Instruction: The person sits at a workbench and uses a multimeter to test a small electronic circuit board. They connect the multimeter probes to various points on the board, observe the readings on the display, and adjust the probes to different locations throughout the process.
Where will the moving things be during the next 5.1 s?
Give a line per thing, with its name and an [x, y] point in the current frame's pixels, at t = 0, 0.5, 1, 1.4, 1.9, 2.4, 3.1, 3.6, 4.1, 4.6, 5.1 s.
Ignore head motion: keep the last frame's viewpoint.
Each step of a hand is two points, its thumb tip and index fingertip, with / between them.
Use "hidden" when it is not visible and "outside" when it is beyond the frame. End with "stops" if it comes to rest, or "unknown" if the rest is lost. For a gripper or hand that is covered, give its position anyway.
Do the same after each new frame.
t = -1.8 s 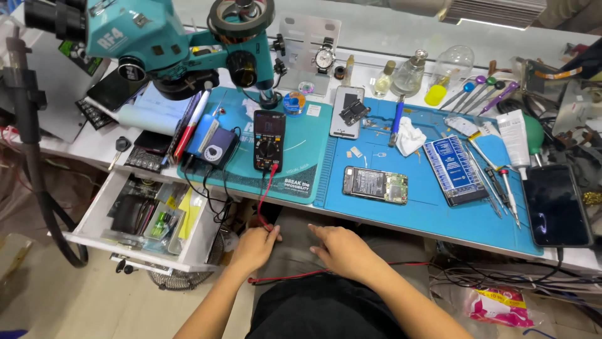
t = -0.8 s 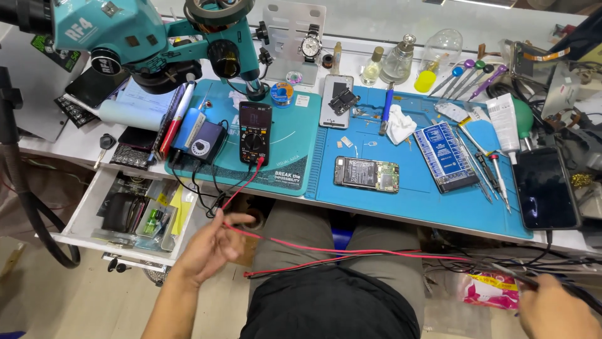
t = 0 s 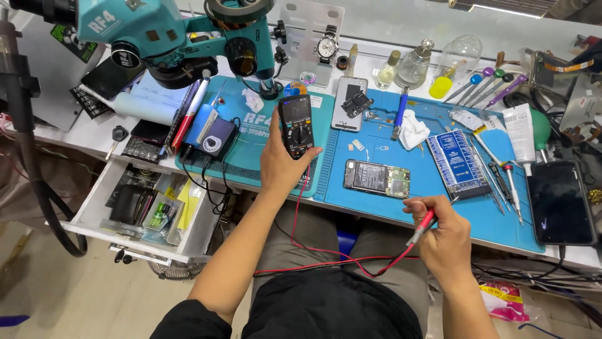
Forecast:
red and grey multimeter probe: [421, 227] [421, 229] [419, 229] [428, 226] [462, 207] stops
black and grey multimeter probe: [417, 233] [414, 236] [412, 237] [423, 231] [459, 218] stops
left hand: [321, 148]/[276, 109] [304, 142]/[267, 106] [291, 130]/[266, 107] [309, 130]/[268, 105] [309, 125]/[273, 95] [309, 125]/[277, 92] [290, 133]/[275, 97] [294, 140]/[274, 97] [300, 134]/[274, 98] [298, 131]/[263, 107] [283, 129]/[273, 101]
right hand: [416, 204]/[411, 206] [411, 211]/[408, 214] [410, 212]/[406, 212] [419, 199]/[414, 209] [455, 186]/[441, 197] [452, 186]/[440, 198] [454, 187]/[442, 199] [454, 188]/[442, 199] [453, 187]/[440, 199] [456, 187]/[438, 192] [456, 189]/[437, 193]

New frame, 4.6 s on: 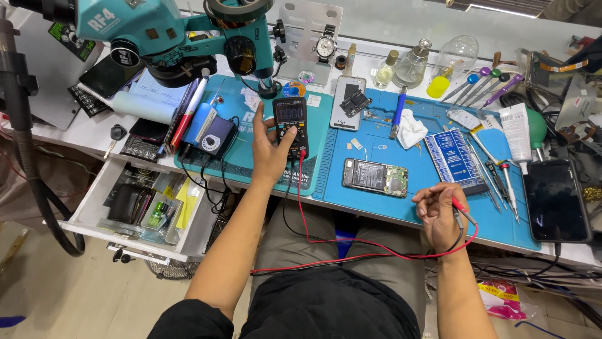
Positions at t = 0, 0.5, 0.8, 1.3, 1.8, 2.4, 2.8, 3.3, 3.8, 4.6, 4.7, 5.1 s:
red and grey multimeter probe: [458, 205] [458, 206] [458, 206] [458, 206] [452, 205] [404, 188] [363, 156] [367, 155] [372, 159] stops
black and grey multimeter probe: [457, 217] [456, 218] [456, 218] [456, 218] [450, 218] [433, 216] [416, 188] [423, 187] [421, 189] stops
left hand: [296, 130]/[261, 106] [281, 128]/[271, 100] [281, 128]/[274, 101] [286, 129]/[274, 101] [260, 134]/[247, 123] [390, 178]/[394, 174] [375, 158]/[375, 156] [378, 160]/[371, 158] [382, 164]/[376, 162] stops
right hand: [453, 185]/[435, 190] [453, 186]/[434, 191] [453, 187]/[435, 191] [453, 187]/[435, 191] [448, 188]/[424, 171] [417, 209]/[401, 169] [407, 180]/[413, 178] [415, 176]/[412, 178] [411, 178]/[406, 185] stops

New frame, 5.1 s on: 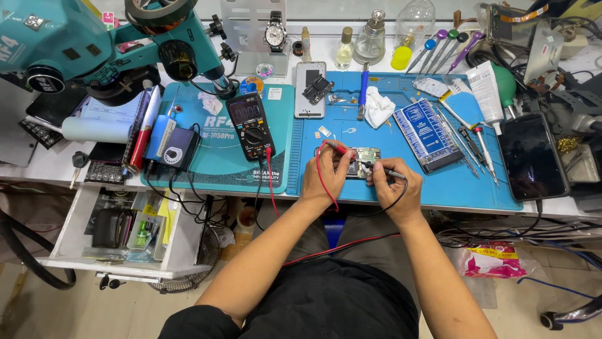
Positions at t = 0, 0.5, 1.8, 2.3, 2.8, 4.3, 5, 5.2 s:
red and grey multimeter probe: [339, 147] [339, 147] [339, 148] [340, 148] [341, 149] [343, 150] [346, 158] [348, 186]
black and grey multimeter probe: [388, 171] [388, 171] [388, 171] [388, 170] [389, 170] [386, 172] [397, 175] [357, 171]
left hand: [347, 153]/[344, 153] [349, 153]/[344, 154] [346, 151]/[342, 152] [346, 153]/[343, 153] [349, 154]/[345, 155] [351, 155]/[346, 154] [354, 161]/[351, 153] [356, 191]/[363, 166]
right hand: [378, 161]/[375, 169] [377, 161]/[375, 169] [379, 160]/[376, 169] [380, 160]/[377, 169] [380, 159]/[377, 168] [375, 162]/[375, 172] [387, 164]/[383, 163] [343, 189]/[345, 174]

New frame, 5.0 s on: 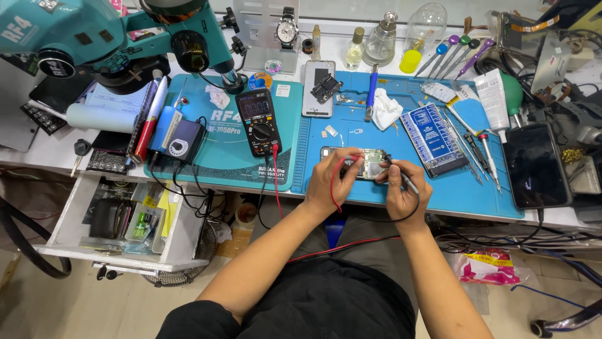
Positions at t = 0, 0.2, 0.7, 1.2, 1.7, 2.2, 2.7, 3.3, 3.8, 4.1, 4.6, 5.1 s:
red and grey multimeter probe: [354, 158] [355, 186] [330, 153] [260, 149] [265, 151] [284, 147] [333, 202] [412, 167] [395, 156] [391, 159] stops
black and grey multimeter probe: [404, 177] [365, 172] [344, 153] [270, 160] [275, 129] [296, 139] [342, 195] [286, 160] [337, 171] stops
left hand: [361, 161]/[359, 153] [362, 192]/[371, 167] [244, 137]/[213, 120] [243, 121]/[242, 106] [242, 120]/[242, 102] [239, 120]/[234, 103] [311, 181]/[325, 169] [300, 158]/[304, 153] [351, 167]/[348, 163] stops
right hand: [394, 166]/[390, 165] [350, 189]/[353, 174] [330, 154]/[327, 148] [263, 140]/[255, 134] [263, 137]/[271, 139] [279, 140]/[279, 129] [330, 194]/[323, 193] [407, 154]/[397, 140] [384, 152]/[382, 148] [382, 150]/[378, 159] [378, 152]/[374, 164] [377, 153]/[374, 165]

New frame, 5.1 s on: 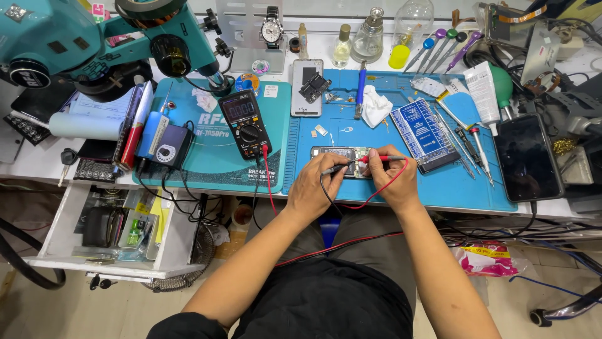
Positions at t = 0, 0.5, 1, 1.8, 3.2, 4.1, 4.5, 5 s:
red and grey multimeter probe: [379, 158] [380, 158] [379, 157] [380, 159] [379, 159] [380, 160] [280, 180] [183, 260]
black and grey multimeter probe: [333, 169] [334, 169] [335, 168] [335, 169] [335, 169] [336, 170] [272, 187] [170, 256]
left hand: [346, 166]/[343, 164] [346, 167]/[344, 164] [346, 168]/[344, 165] [346, 168]/[343, 166] [346, 168]/[343, 167] [346, 168]/[344, 165] [273, 190]/[278, 167] [179, 269]/[194, 251]
right hand: [369, 150]/[366, 162] [370, 150]/[367, 162] [371, 149]/[367, 162] [368, 150]/[365, 162] [368, 150]/[366, 162] [369, 150]/[367, 164] [289, 206]/[276, 199] [296, 273]/[299, 263]

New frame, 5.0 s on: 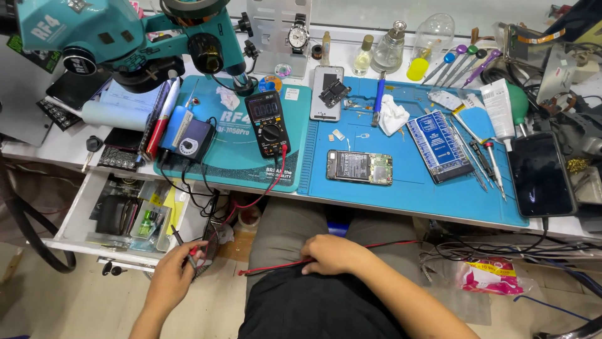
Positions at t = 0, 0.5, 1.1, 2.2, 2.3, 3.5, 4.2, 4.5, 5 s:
black digital multimeter: [268, 123] [268, 123] [268, 123] [261, 135] [261, 136] [244, 124] stops
all-red test probe: hidden hidden [428, 240] [400, 205] [399, 204] [381, 228] [431, 164] [409, 162] [389, 176]
all-black test probe: hidden hidden [422, 234] [369, 170] [367, 170] [378, 194] [322, 142] [338, 145] [367, 173]
left hand: [190, 260]/[206, 244] [253, 261]/[260, 232] [304, 226]/[306, 226] [260, 147]/[260, 140] [264, 147]/[259, 142] [374, 184]/[391, 174] [323, 139]/[335, 143] [349, 151]/[349, 146] [372, 172]/[377, 145]
right hand: [305, 273]/[307, 263] [307, 259]/[313, 255] [468, 213]/[419, 251] [392, 195]/[371, 188] [390, 196]/[369, 189] [368, 212]/[369, 210] [423, 155]/[417, 142] [398, 153]/[396, 150] [367, 175]/[375, 157]

